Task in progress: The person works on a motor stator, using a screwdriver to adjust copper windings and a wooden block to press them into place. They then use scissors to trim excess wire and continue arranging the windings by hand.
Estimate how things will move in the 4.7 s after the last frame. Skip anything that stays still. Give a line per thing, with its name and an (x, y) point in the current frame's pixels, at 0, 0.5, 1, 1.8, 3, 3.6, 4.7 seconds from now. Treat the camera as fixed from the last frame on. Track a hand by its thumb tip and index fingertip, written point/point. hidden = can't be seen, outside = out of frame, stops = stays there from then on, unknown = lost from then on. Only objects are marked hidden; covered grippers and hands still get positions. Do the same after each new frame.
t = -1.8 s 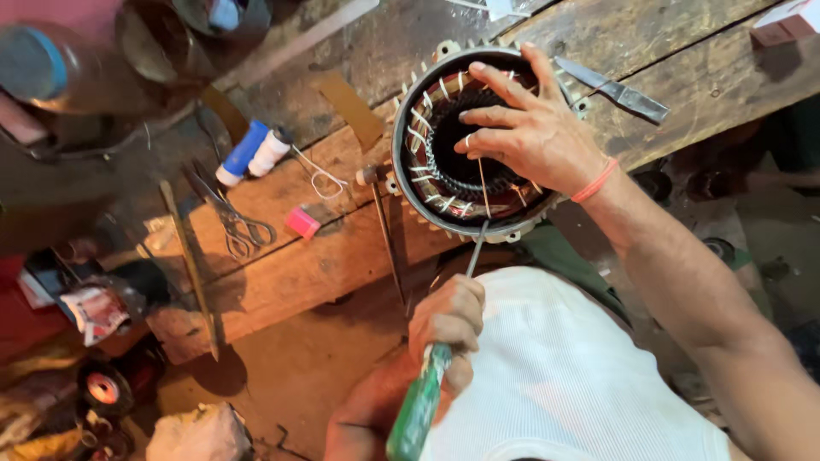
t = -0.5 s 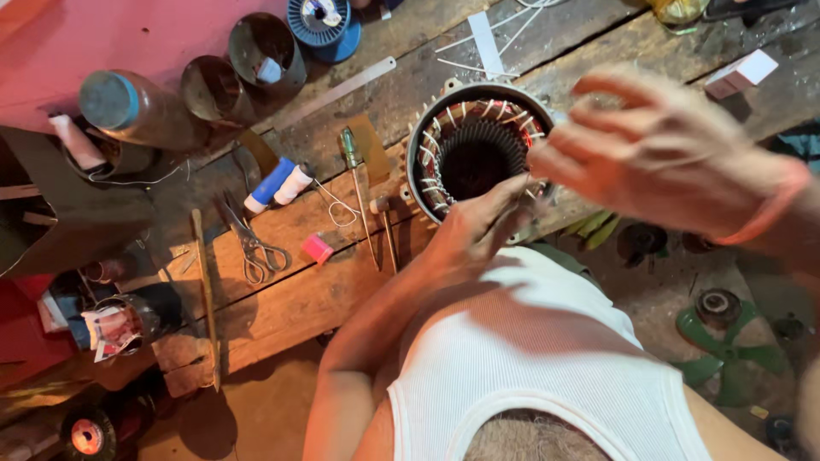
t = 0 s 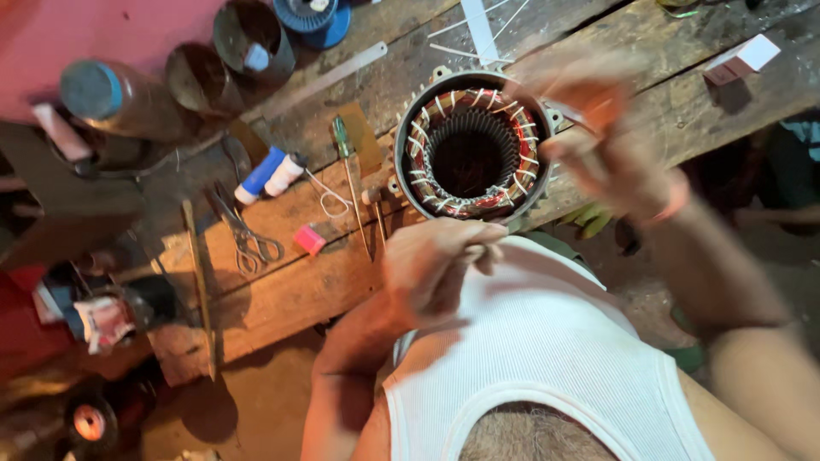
copper lead wire with white sleeve: (477, 221) (441, 249) (451, 254) (464, 192) (470, 225) (477, 214) (475, 251)
left hand: (472, 242)/(492, 228) (388, 190)/(383, 158) (452, 225)/(458, 206) (458, 200)/(450, 177) (461, 203)/(459, 181) (468, 202)/(463, 182) (471, 221)/(476, 217)
right hand: (526, 154)/(517, 116) (480, 255)/(468, 254) (486, 212)/(481, 244) (475, 208)/(469, 218) (510, 244)/(474, 246) (506, 249)/(473, 251) (513, 291)/(476, 257)

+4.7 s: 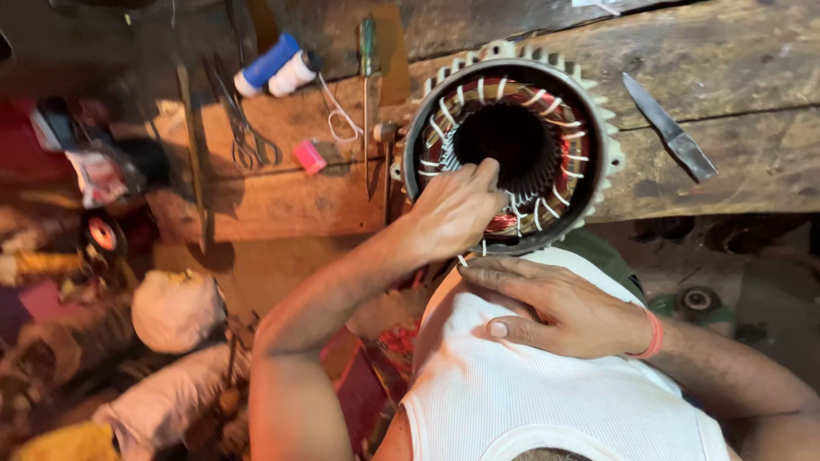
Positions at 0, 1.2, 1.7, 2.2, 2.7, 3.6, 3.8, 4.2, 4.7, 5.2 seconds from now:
copper lead wire with white sleeve: (471, 256) (520, 213) (496, 243) (506, 251) (525, 250) (543, 331) (563, 348) (550, 297) (536, 244) (587, 219)
left hand: (482, 210)/(489, 205) (493, 190)/(516, 185) (501, 206)/(508, 201) (520, 212)/(519, 205) (513, 264)/(516, 249) (531, 329)/(531, 308) (552, 345)/(528, 326) (563, 286)/(559, 294) (378, 168)/(378, 153) (396, 193)/(389, 187)
right hand: (491, 334)/(468, 272) (470, 298)/(469, 248) (519, 287)/(512, 256) (536, 260)/(531, 246) (561, 258)/(557, 244) (577, 375)/(583, 362) (609, 402)/(605, 380) (557, 265)/(566, 249) (547, 258)/(547, 272) (534, 243)/(562, 263)

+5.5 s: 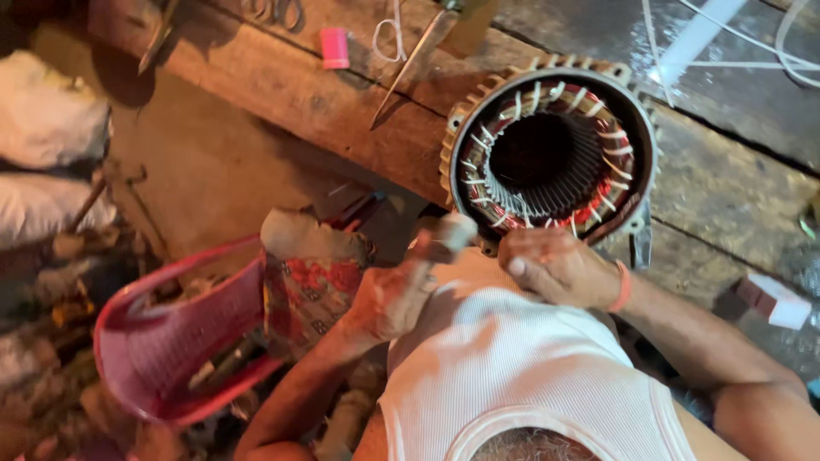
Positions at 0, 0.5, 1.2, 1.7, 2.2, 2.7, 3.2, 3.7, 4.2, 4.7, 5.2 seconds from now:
green-handled screwdriver: (420, 45) (420, 45) (420, 45) (420, 45) (420, 45) (436, 49) (229, 46) (372, 257) (365, 269) (420, 84) (408, 79)
small hammer with thin handle: (423, 266) (489, 282) (509, 212) (470, 239) (395, 150) (409, 161) stops
copper lead wire with white sleeve: (574, 233) (608, 237) (555, 225) (525, 240) (495, 252) (533, 249) (541, 230) (541, 233) (556, 209) (547, 250) (518, 273)
left hand: (424, 276)/(417, 230) (475, 312)/(500, 274) (497, 232)/(535, 168) (457, 251)/(489, 204) (405, 157)/(399, 127) (433, 69)/(426, 40) (308, 96)/(319, 77) (385, 297)/(439, 283) (324, 236)/(351, 243) (432, 49)/(451, 45) (469, 288)/(497, 281)
right hand: (516, 265)/(525, 276) (550, 279)/(548, 284) (550, 264)/(564, 273) (533, 264)/(545, 282) (488, 278)/(484, 285) (652, 188)/(603, 246) (631, 116)/(585, 171) (650, 117)/(608, 150) (629, 100)/(626, 121) (668, 142)/(611, 191) (500, 372)/(506, 348)

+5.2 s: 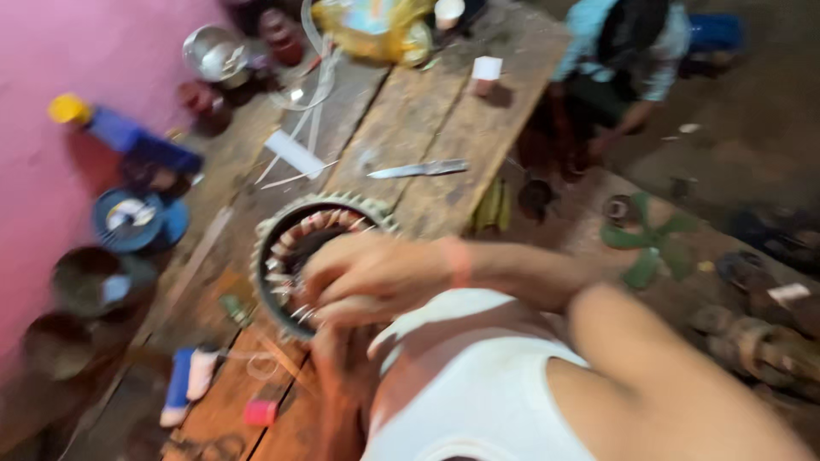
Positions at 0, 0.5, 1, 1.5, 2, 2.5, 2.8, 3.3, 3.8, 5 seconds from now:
copper lead wire with white sleeve: (370, 279) (391, 299) (393, 297) (378, 291) (381, 285) (382, 287) (366, 284) (362, 255) (370, 284) (367, 287)
left hand: (377, 319)/(371, 296) (468, 326)/(471, 289) (367, 279)/(367, 270) (359, 296)/(355, 285) (366, 279)/(374, 274) (386, 291)/(390, 290) (364, 305)/(360, 303) (372, 304)/(362, 305) (388, 299)/(379, 296) (366, 306)/(358, 308)
right hand: (338, 320)/(337, 311) (394, 309)/(407, 310) (417, 304)/(400, 302) (411, 293)/(393, 291) (401, 305)/(391, 292) (398, 306)/(390, 296) (401, 273)/(383, 272) (391, 267)/(384, 265) (379, 272)/(377, 272) (385, 284)/(374, 279)

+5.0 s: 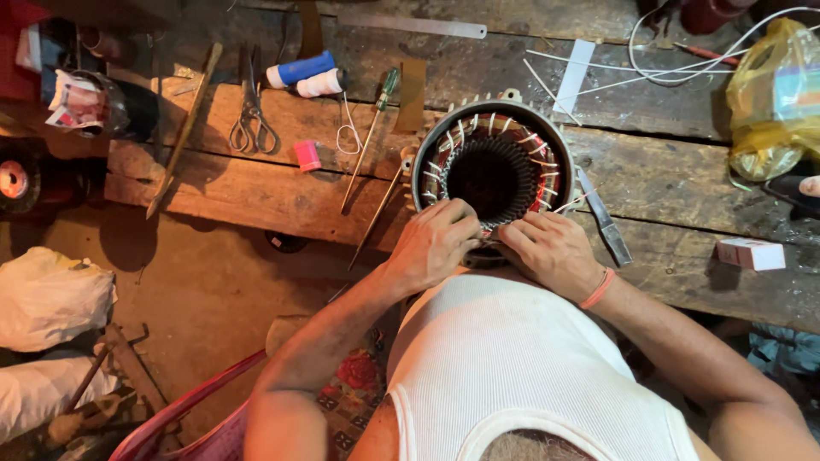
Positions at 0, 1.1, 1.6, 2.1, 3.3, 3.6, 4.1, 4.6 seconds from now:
copper lead wire with white sleeve: (493, 233) (494, 225) (502, 233) (529, 227) (565, 236) (573, 230) (562, 230) (567, 223)
left hand: (475, 240)/(471, 234) (488, 235)/(480, 236) (490, 246)/(480, 246) (502, 249)/(513, 244) (520, 247)/(530, 246) (525, 251)/(531, 247) (529, 248)/(545, 243) (557, 222)/(566, 217)
right hand: (502, 249)/(504, 236) (501, 255)/(507, 242) (518, 232)/(523, 223) (533, 237)/(541, 229) (569, 244)/(577, 241) (570, 246)/(562, 236) (559, 246)/(566, 234) (549, 239)/(563, 232)

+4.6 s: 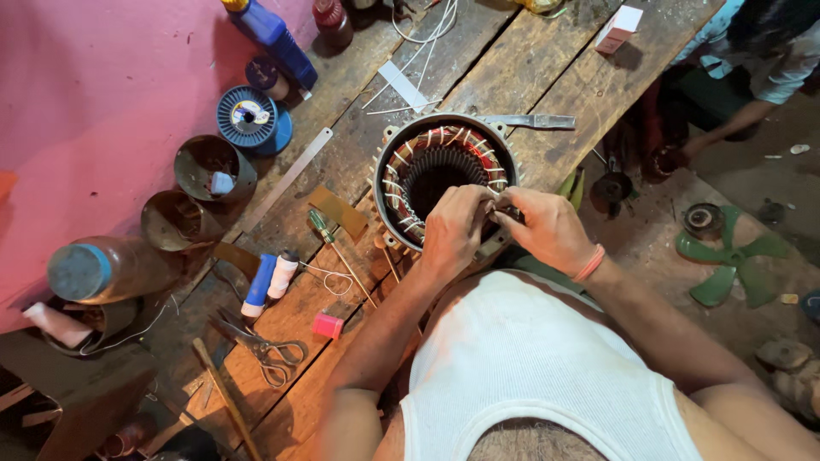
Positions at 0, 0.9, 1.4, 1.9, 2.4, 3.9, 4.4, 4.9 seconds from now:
copper lead wire with white sleeve: (495, 199) (490, 191) (493, 197) (493, 201) (493, 198) (496, 193) (488, 194) (492, 169)
left hand: (489, 205)/(489, 197) (483, 196)/(479, 182) (486, 215)/(488, 179) (498, 222)/(488, 201) (490, 212)/(483, 199) (470, 196)/(467, 198) (479, 177)/(479, 190) (489, 168)/(486, 175)
right hand: (499, 219)/(501, 205) (500, 211)/(496, 196) (500, 207)/(500, 195) (501, 203)/(504, 199) (503, 202)/(505, 199) (521, 230)/(522, 230) (492, 207)/(495, 222) (485, 193)/(492, 201)

